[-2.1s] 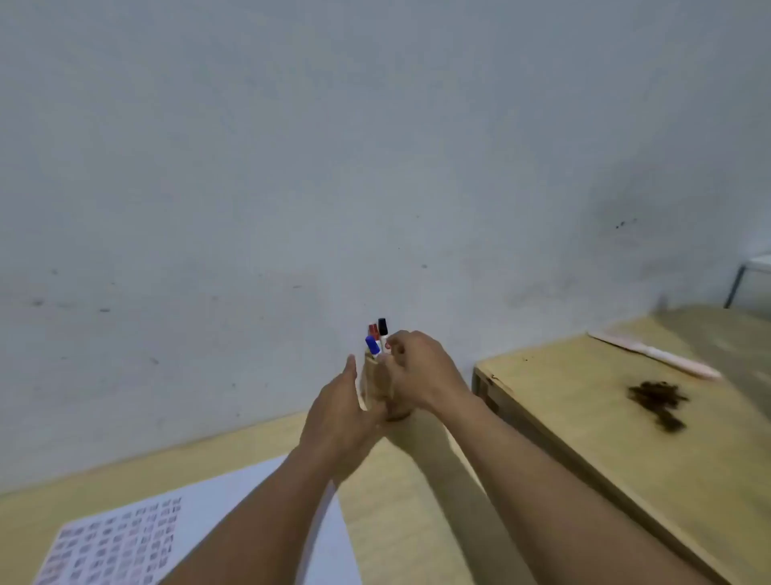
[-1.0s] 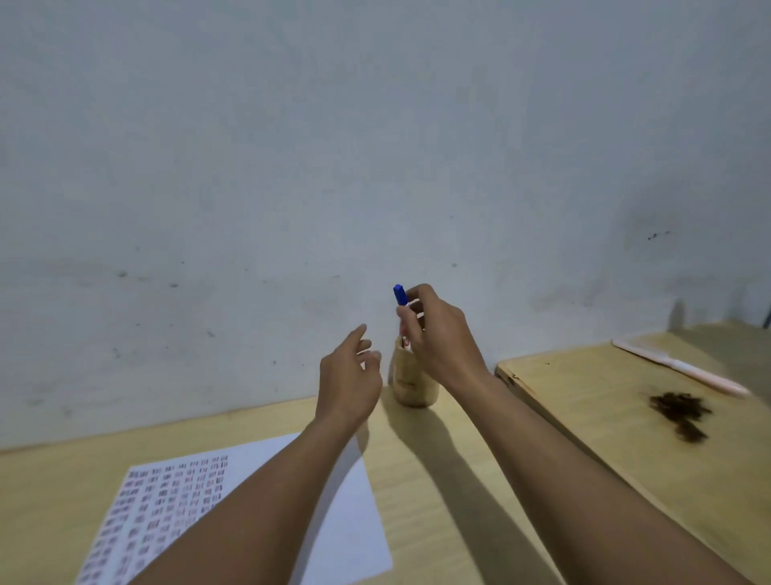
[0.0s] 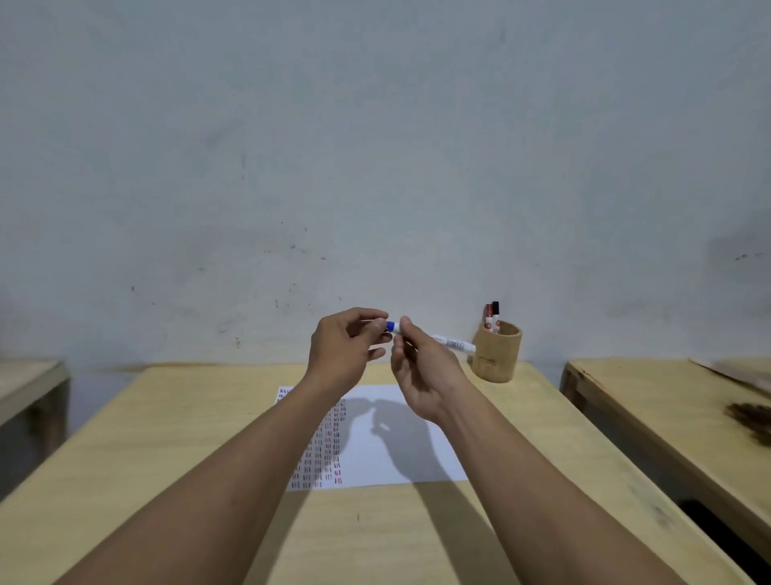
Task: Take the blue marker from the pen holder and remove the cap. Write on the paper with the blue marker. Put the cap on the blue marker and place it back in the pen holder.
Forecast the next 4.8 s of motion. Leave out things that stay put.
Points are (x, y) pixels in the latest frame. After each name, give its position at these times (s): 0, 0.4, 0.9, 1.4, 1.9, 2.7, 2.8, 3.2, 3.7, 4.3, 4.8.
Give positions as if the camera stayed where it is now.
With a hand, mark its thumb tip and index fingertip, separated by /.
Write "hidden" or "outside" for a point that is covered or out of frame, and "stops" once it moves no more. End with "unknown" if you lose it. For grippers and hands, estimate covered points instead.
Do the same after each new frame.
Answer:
blue marker (white barrel): (436, 341) (403, 351) (381, 360) (380, 384) (377, 387) (380, 386) (385, 379) (375, 381) (383, 372) (409, 360) (423, 347)
blue marker cap: (388, 326) (335, 351) (295, 376) (259, 398) (259, 398) (259, 398) (259, 398) (257, 398) (305, 375) (357, 365) (392, 340)
left hand: (377, 324)/(385, 322) (327, 344)/(333, 344) (250, 399)/(253, 394) (246, 422)/(249, 406) (249, 429)/(255, 404) (249, 430)/(251, 410) (244, 418)/(238, 403) (252, 401)/(259, 389) (300, 366)/(307, 364) (351, 359)/(357, 361) (386, 329)/(392, 337)
right hand: (401, 319)/(397, 330) (369, 343)/(365, 355) (347, 365)/(343, 374) (353, 399)/(358, 408) (348, 403)/(354, 417) (351, 397)/(356, 410) (351, 389)/(358, 401) (354, 384)/(347, 394) (358, 370)/(355, 378) (380, 354)/(376, 364) (418, 338)/(420, 330)

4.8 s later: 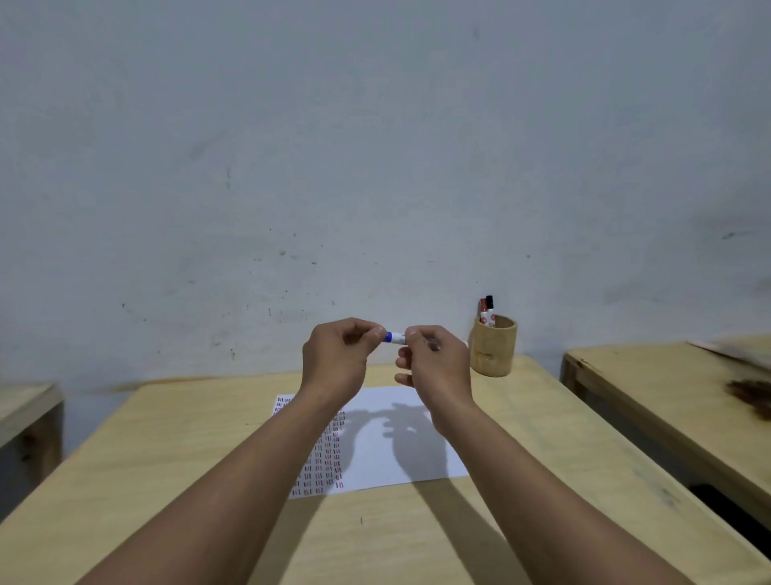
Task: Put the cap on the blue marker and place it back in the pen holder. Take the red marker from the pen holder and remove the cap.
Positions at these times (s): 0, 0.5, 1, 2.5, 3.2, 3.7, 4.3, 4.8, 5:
blue marker (white barrel): (418, 341) (489, 299) (508, 299) (496, 317) stops
blue marker cap: (387, 337) (478, 277) (512, 270) (495, 301) stops
red marker (white barrel): (483, 318) (483, 318) (483, 318) (491, 314) (466, 283) (414, 302) (397, 322) (366, 350) (365, 354)
red marker cap: (482, 305) (482, 305) (482, 305) (491, 303) (456, 266) (389, 299) (345, 322) (304, 362) (288, 378)
left hand: (379, 325)/(386, 333) (450, 285)/(460, 297) (498, 345)/(462, 319) (488, 360)/(491, 343) (423, 297)/(425, 287) (386, 297)/(390, 295) (336, 314)/(344, 323) (256, 396)/(259, 390) (252, 410)/(257, 399)
right hand: (413, 333)/(414, 324) (487, 298)/(483, 306) (507, 287)/(505, 295) (489, 312)/(493, 315) (466, 284)/(460, 288) (415, 300)/(412, 286) (360, 316)/(357, 324) (333, 355)/(333, 364) (333, 361)/(332, 370)

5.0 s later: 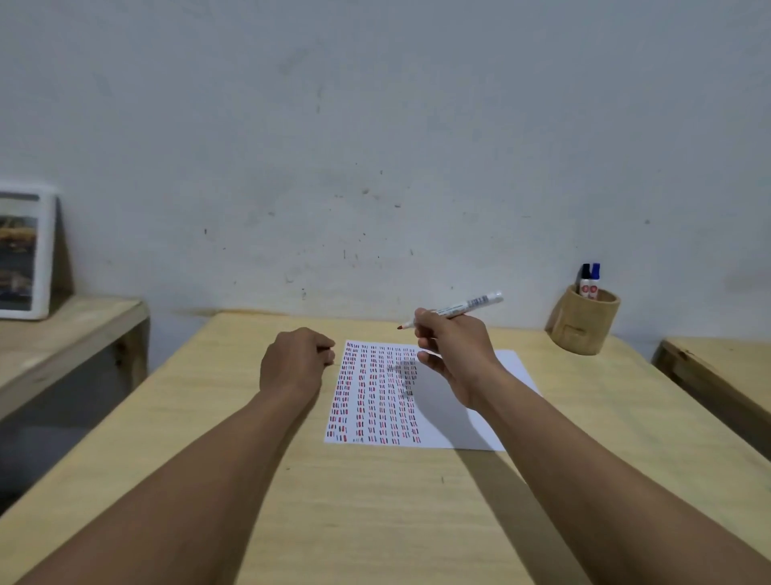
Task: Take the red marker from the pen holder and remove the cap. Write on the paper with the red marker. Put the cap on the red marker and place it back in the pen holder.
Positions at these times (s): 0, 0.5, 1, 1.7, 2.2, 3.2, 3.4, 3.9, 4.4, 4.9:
red marker (white barrel): (453, 310) (458, 326) (452, 351) (452, 353) (467, 330) (490, 301) (492, 299) (485, 301) (564, 272) (623, 258)
red marker cap: (366, 324) (325, 354) (325, 354) (325, 354) (323, 352) (427, 302) (434, 299) (464, 292) (550, 244) (645, 220)
left hand: (324, 351)/(329, 342) (317, 375)/(321, 365) (319, 385)/(324, 360) (320, 387)/(326, 363) (329, 353)/(333, 342) (418, 295)/(421, 300) (423, 293)/(428, 298) (458, 278)/(470, 286) (521, 251)/(530, 267) (594, 314)/(561, 290)
right hand: (417, 313)/(415, 322) (426, 339)/(427, 346) (426, 361)/(432, 380) (427, 366)/(433, 386) (436, 330)/(434, 341) (464, 296)/(450, 305) (466, 290)/(454, 299) (482, 301)/(491, 290) (564, 272)/(558, 277) (631, 245)/(628, 237)

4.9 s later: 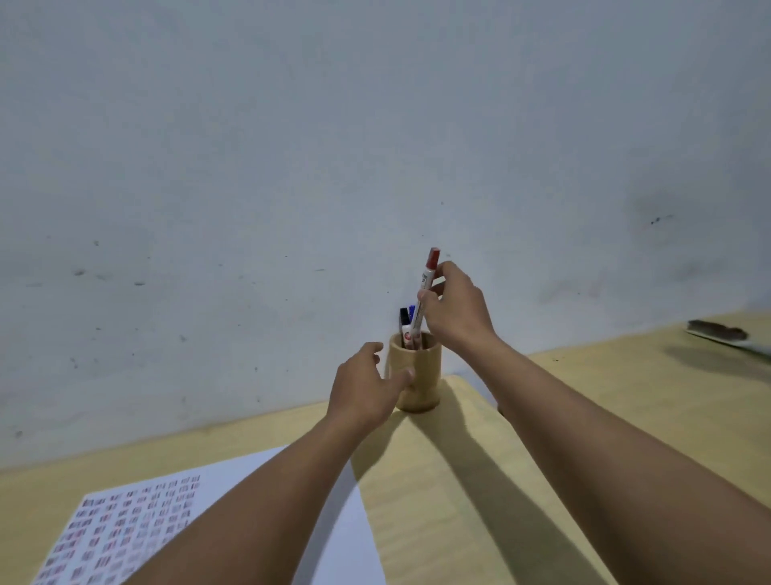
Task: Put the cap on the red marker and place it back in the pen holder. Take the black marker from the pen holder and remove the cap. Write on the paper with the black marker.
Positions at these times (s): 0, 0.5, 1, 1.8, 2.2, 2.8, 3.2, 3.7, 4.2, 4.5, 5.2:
red marker (white barrel): (423, 302) (401, 337) stops
red marker cap: (432, 258) (398, 320) stops
black marker (white barrel): (407, 337) (408, 337) (408, 337) (421, 307) (353, 314) (233, 361) (251, 394) (199, 436) (202, 445) (200, 454) (232, 479)
black marker cap: (404, 316) (404, 316) (409, 316) (430, 266) (331, 292) (177, 360) (162, 395) (100, 451) (48, 479) (1, 538) outside
left hand: (412, 369)/(381, 344) (415, 384)/(406, 365) (417, 384)/(406, 361) (410, 367)/(379, 346) (274, 312)/(292, 299) (174, 358)/(185, 352) (151, 387)/(163, 387) (94, 435)/(105, 445) (42, 460)/(53, 483) (7, 552)/(15, 529) outside
right hand: (428, 285)/(426, 276) (414, 328)/(410, 329) (418, 329)/(404, 306) (422, 276)/(423, 285) (348, 313)/(336, 304) (241, 366)/(261, 386) (189, 386)/(183, 399) (140, 438)/(123, 455) (155, 446)/(143, 459) (158, 457)/(142, 478) (196, 500)/(202, 527)

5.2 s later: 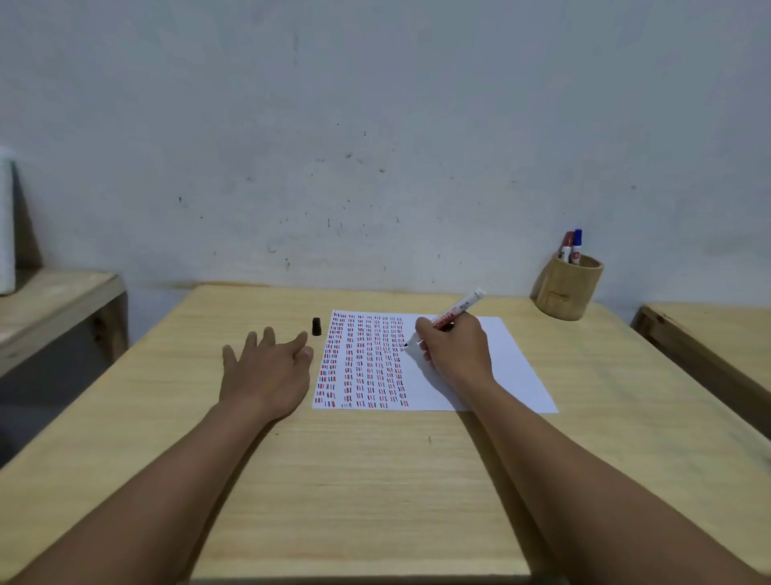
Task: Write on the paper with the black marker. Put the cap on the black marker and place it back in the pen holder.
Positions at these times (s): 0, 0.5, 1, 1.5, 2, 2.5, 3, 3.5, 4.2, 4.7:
black marker (white barrel): (446, 318) (443, 323) (443, 321) (459, 297) (456, 296) (500, 278) (500, 274) (503, 270) (595, 219) (593, 245)
black marker cap: (317, 326) (317, 326) (317, 326) (317, 326) (363, 288) (422, 271) (439, 269) (460, 263) (602, 179) (607, 216)
left hand: (301, 346)/(302, 329) (307, 349)/(304, 329) (306, 349)/(304, 328) (314, 319)/(314, 296) (354, 286)/(360, 284) (411, 273)/(417, 272) (426, 270)/(433, 272) (451, 259)/(456, 259) (539, 255)/(531, 248) (572, 293)/(556, 277)
right hand: (425, 323)/(424, 342) (422, 330)/(429, 351) (422, 335)/(432, 356) (431, 297)/(431, 314) (437, 289)/(426, 297) (479, 268)/(469, 277) (476, 265)/(468, 275) (495, 264)/(513, 248) (592, 213)/(581, 220) (601, 232)/(596, 232)

